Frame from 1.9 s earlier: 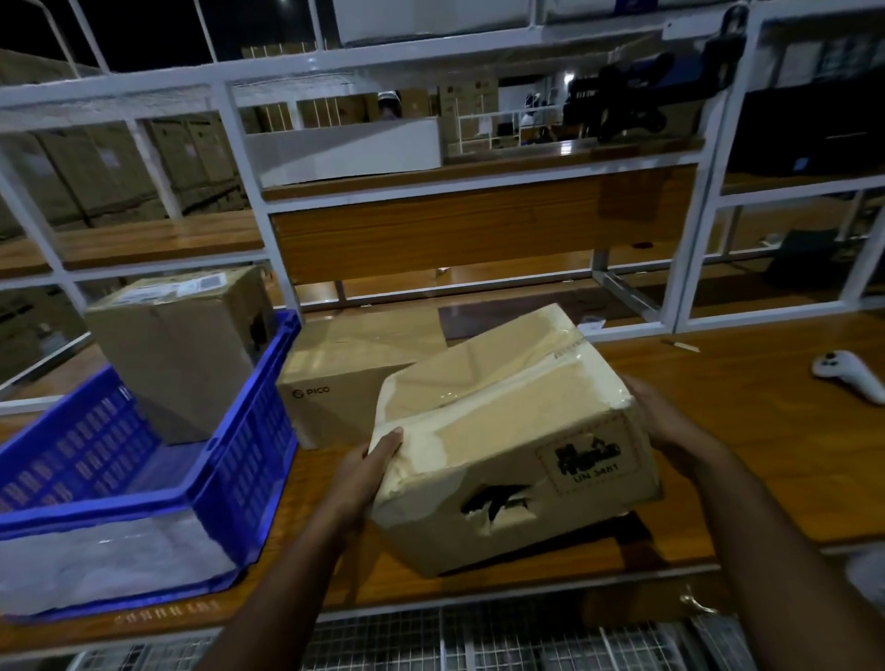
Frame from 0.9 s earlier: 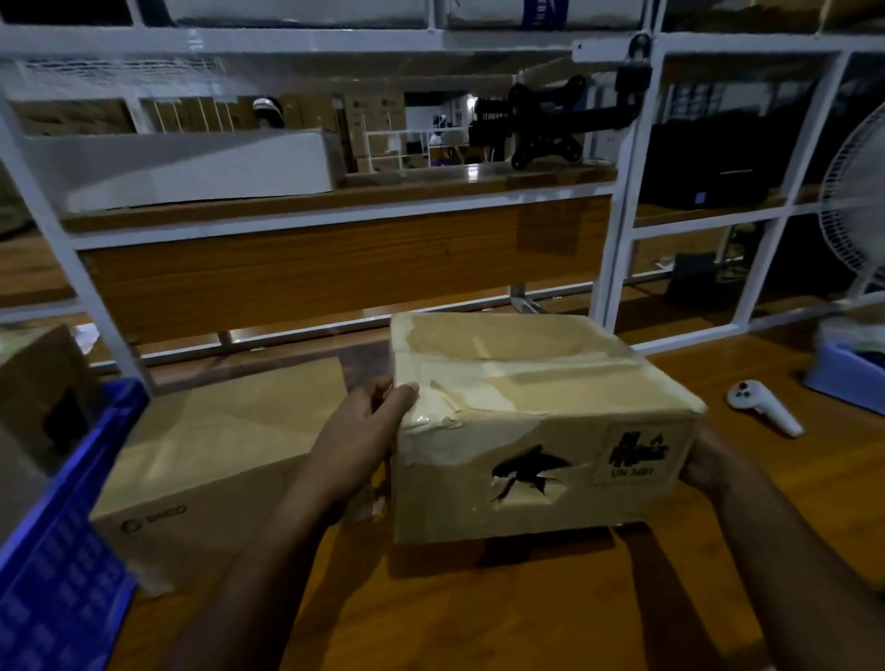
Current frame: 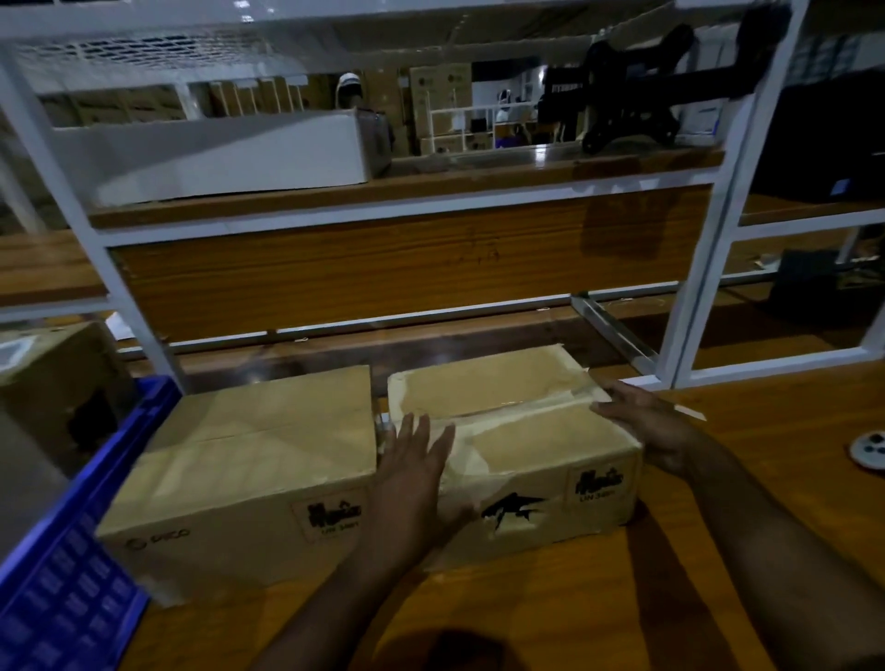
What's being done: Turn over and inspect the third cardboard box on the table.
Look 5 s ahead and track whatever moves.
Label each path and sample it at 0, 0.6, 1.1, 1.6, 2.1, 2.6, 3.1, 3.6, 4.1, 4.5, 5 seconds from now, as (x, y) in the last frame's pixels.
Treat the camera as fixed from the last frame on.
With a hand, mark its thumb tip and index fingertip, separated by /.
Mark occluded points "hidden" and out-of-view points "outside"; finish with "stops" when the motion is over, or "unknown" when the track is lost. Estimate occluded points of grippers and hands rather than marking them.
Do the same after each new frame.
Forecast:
cardboard box with torn hole: (514, 454) (503, 433) (505, 436) (494, 463) (494, 463) (494, 463) (503, 447) (508, 443) (533, 444) (540, 345) (215, 289)
left hand: (481, 499)/(448, 415) (476, 479)/(467, 414) (485, 475)/(464, 407) (400, 497)/(362, 437) outside (314, 636)/(273, 558) (481, 467)/(435, 420) (469, 440)/(409, 423) (439, 409)/(390, 409) (406, 358)/(366, 355) (78, 424)/(39, 440)
right hand: (590, 404)/(583, 380) (502, 405)/(502, 417) (498, 410)/(494, 410) (395, 462)/(382, 440) outside (379, 508)/(382, 475) (565, 440)/(566, 423) (579, 434)/(613, 414) (602, 372)/(633, 357) (639, 262)/(671, 249) (329, 216)/(395, 137)

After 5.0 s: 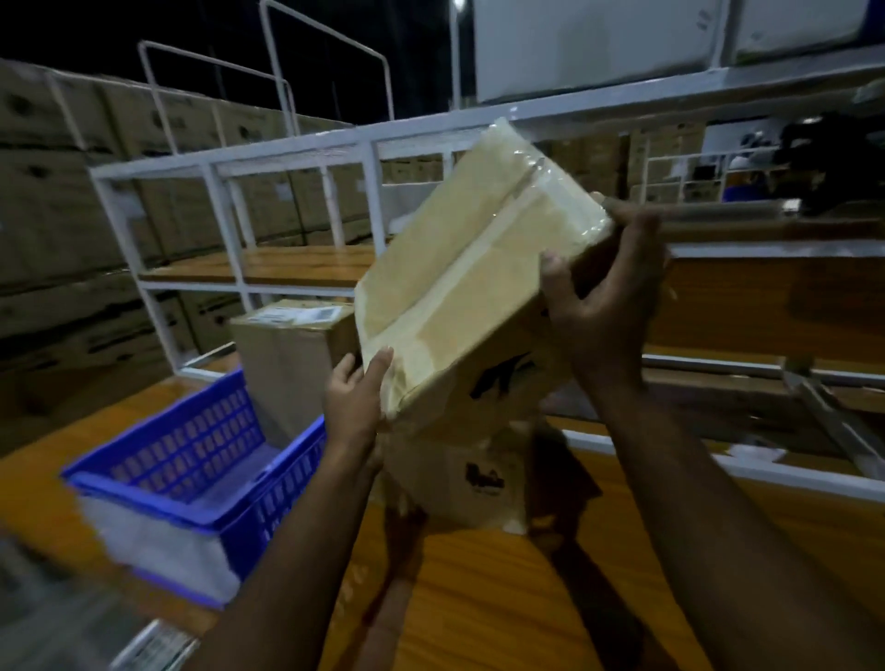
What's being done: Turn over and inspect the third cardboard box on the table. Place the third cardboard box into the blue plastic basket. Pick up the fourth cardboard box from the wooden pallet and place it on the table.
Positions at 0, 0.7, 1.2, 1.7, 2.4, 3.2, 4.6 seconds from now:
cardboard box with torn hole: (477, 284) (199, 332) (227, 388) (244, 413) (241, 419) (243, 399) (243, 399)
left hand: (389, 345)/(360, 353) (145, 391)/(183, 401) (203, 411)/(234, 418) (207, 404)/(239, 406) (195, 363)/(199, 341) outside outside
right hand: (551, 250)/(601, 208) (173, 323)/(175, 272) (192, 343)/(189, 310) (223, 379)/(213, 361) (215, 372)/(237, 356) outside outside

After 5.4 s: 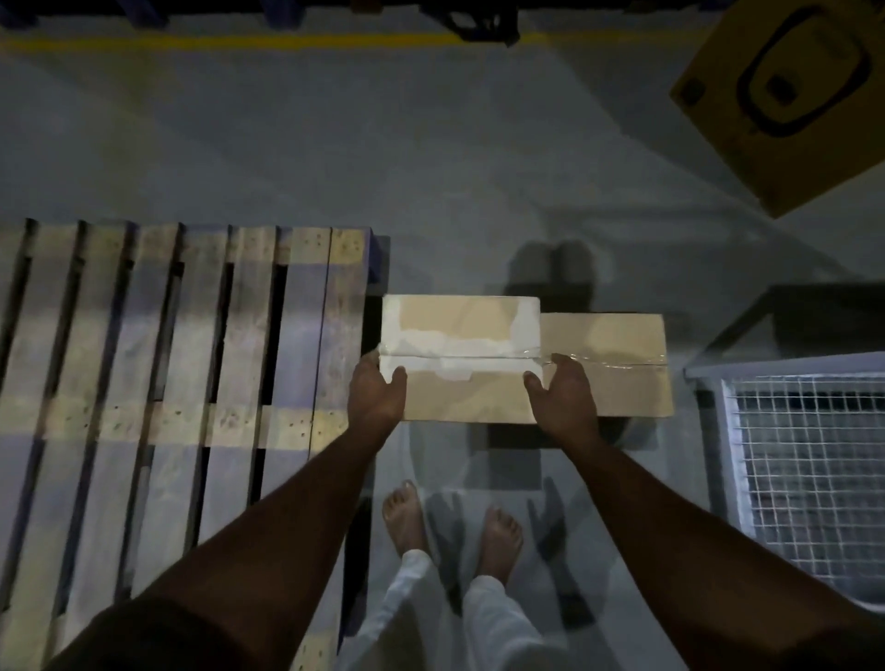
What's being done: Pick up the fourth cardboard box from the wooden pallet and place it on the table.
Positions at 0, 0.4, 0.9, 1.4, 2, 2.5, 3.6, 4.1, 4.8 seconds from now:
PICO cardboard box with whitish tape patches: (460, 358) (459, 361) (529, 293) outside hidden hidden hidden hidden hidden
left hand: (401, 368)/(392, 357) (408, 382)/(399, 381) (427, 261)/(416, 264) unknown
right hand: (529, 375)/(553, 361) (509, 379)/(535, 363) (641, 325)/(683, 307) unknown

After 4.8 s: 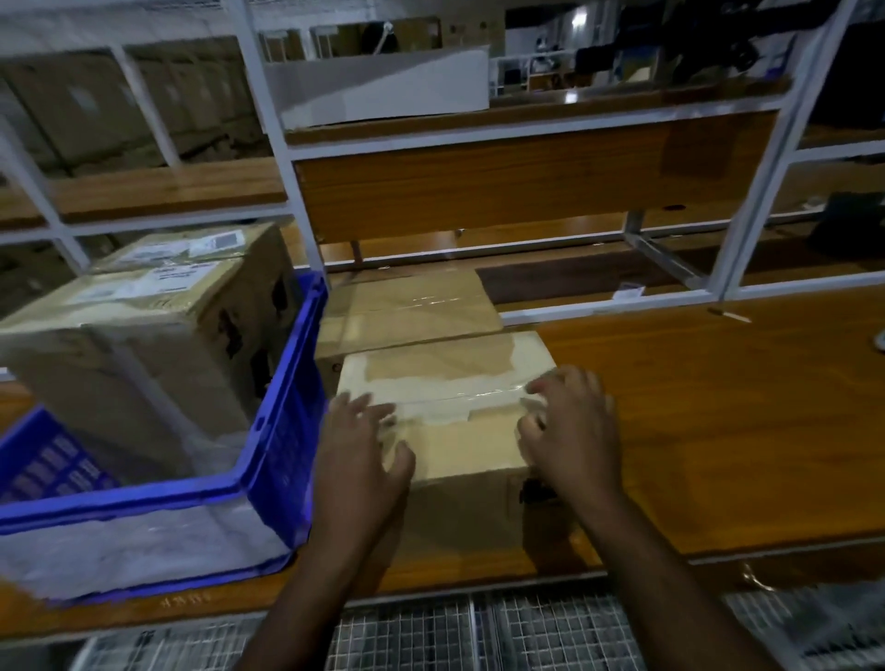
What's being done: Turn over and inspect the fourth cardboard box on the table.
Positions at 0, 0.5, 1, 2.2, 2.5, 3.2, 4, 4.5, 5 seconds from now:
PICO cardboard box with whitish tape patches: (454, 440) (462, 438) (460, 440) (450, 434) (453, 443) (458, 433) (449, 436) (444, 391) (457, 466)
left hand: (403, 446)/(395, 411) (434, 412)/(424, 386) (411, 395)/(384, 362) (337, 376)/(304, 366) (364, 380)/(369, 348) (430, 371)/(425, 335) (381, 375)/(320, 338) (340, 349)/(266, 311) (366, 414)/(330, 427)
right hand: (524, 411)/(526, 385) (467, 394)/(476, 380) (466, 378)/(486, 345) (547, 329)/(604, 303) (518, 342)/(515, 349) (438, 359)/(441, 355) (499, 345)/(540, 321) (521, 310)/(580, 252) (542, 375)/(574, 369)

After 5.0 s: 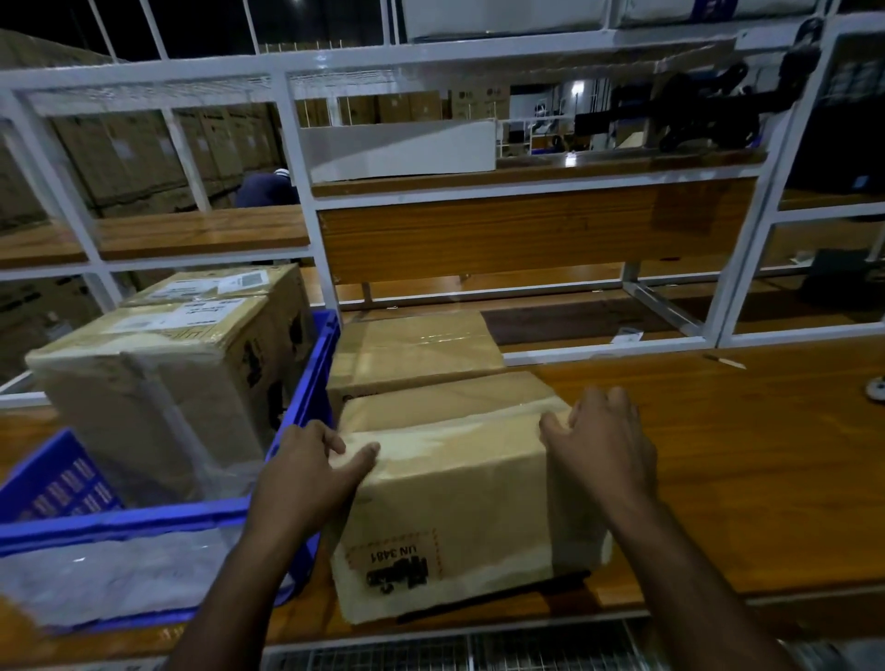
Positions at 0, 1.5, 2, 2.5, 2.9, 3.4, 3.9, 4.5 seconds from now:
PICO cardboard box with whitish tape patches: (463, 495) (458, 478) (459, 483) (455, 461) (446, 455) stops
left hand: (378, 442)/(343, 454) (413, 430)/(390, 399) (401, 431)/(339, 404) (377, 415)/(330, 401) (344, 415)/(303, 413) (404, 400)/(393, 373) (422, 397)/(420, 370) (382, 393)/(369, 362)
right hand: (544, 410)/(574, 405) (461, 417)/(482, 386) (487, 411)/(526, 387) (528, 377)/(598, 340) (546, 392)/(572, 396) (480, 375)/(486, 385) (422, 387)/(420, 394) (460, 369)/(476, 363)

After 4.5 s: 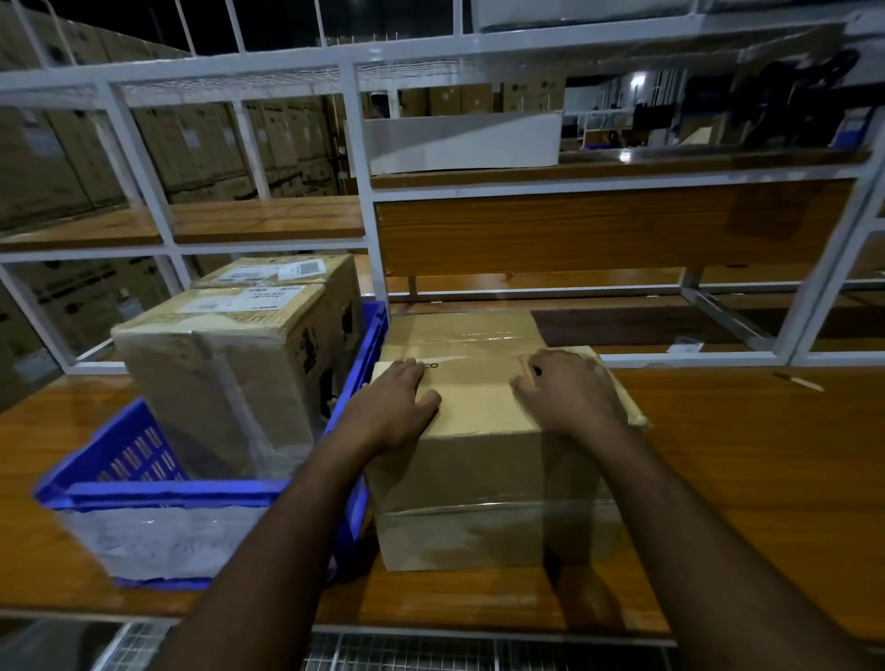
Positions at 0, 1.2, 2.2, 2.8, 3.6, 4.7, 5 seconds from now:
PICO cardboard box with whitish tape patches: (501, 454) (511, 497) (507, 490) (508, 489) (517, 457) (591, 434) (616, 469)
left hand: (434, 389)/(422, 357) (434, 456)/(402, 458) (461, 460)/(444, 441) (440, 452)/(390, 421) (446, 350)/(430, 321) (479, 471)/(475, 499) (500, 449)/(484, 451)
right hand: (515, 370)/(531, 365) (602, 428)/(633, 429) (531, 442)/(530, 425) (607, 433)/(617, 440) (471, 345)/(461, 319) (678, 327)/(661, 364) (754, 367)/(709, 408)

